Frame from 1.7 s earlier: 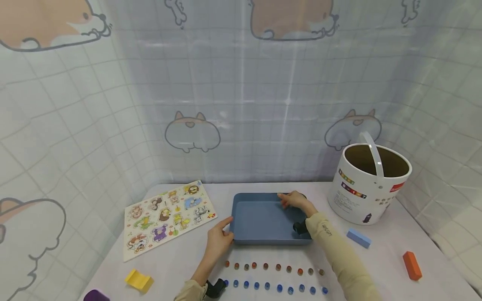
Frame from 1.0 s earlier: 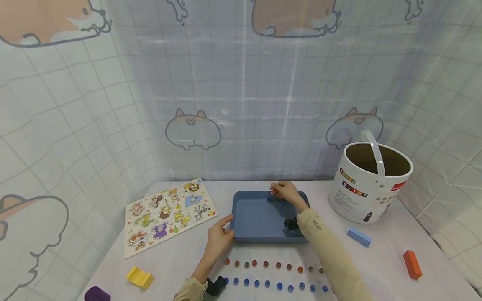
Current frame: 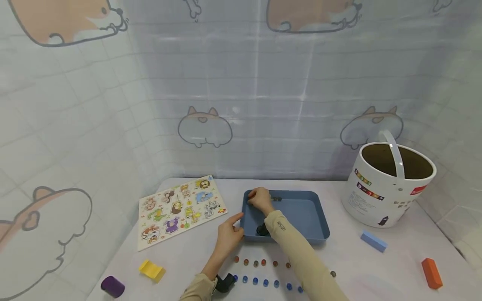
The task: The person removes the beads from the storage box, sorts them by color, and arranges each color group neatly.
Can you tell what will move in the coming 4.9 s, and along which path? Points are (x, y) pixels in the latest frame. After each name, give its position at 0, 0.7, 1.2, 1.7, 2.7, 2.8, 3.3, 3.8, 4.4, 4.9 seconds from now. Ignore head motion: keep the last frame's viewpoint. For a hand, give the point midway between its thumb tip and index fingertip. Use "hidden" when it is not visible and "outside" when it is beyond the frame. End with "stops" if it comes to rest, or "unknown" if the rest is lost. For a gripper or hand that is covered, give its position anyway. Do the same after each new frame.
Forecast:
blue glass bead: hidden (272, 179) (321, 200) (346, 254) (349, 292) stops
right hand: (241, 201) (266, 179) (316, 200) (341, 254) (345, 271) (343, 256) (292, 199) (255, 190) (248, 200) (244, 200)

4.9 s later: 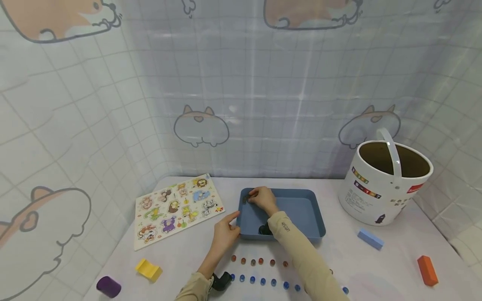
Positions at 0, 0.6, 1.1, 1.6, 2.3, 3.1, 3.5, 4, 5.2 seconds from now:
reddish-brown glass bead: hidden (253, 193) (308, 198) (335, 242) (339, 272) stops
right hand: (242, 199) (247, 193) (302, 198) (331, 246) (335, 276) (318, 214) (285, 193) (252, 188) (251, 196)

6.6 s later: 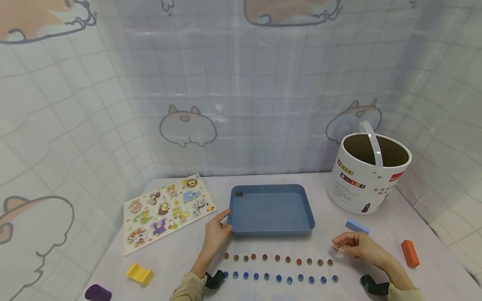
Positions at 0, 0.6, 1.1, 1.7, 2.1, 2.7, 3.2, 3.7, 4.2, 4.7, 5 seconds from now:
reddish-brown glass bead: (335, 247) (341, 263) stops
reddish-brown glass bead: hidden hidden hidden hidden hidden hidden hidden hidden (234, 197) (256, 183) (292, 183)
right hand: (330, 249) (333, 253) (308, 209) (256, 189) (241, 188) (233, 195) (232, 196) (235, 196) (227, 197) (249, 182) (287, 183)

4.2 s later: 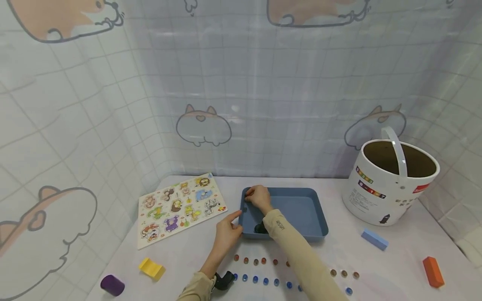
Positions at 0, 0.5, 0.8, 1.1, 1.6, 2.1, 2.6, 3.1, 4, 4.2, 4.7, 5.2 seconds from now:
reddish-brown glass bead: (246, 198) (269, 185) (307, 188) (328, 209) (359, 255) (368, 272) stops
reddish-brown glass bead: (245, 210) (245, 210) (245, 210) (245, 210) (245, 210) (245, 210) (245, 210) (245, 210) (305, 198) (305, 199) (303, 188) (331, 198)
right hand: (239, 198) (262, 184) (301, 188) (324, 209) (353, 254) (360, 271) (359, 267) (325, 211) (300, 197) (300, 199) (297, 188) (325, 197)

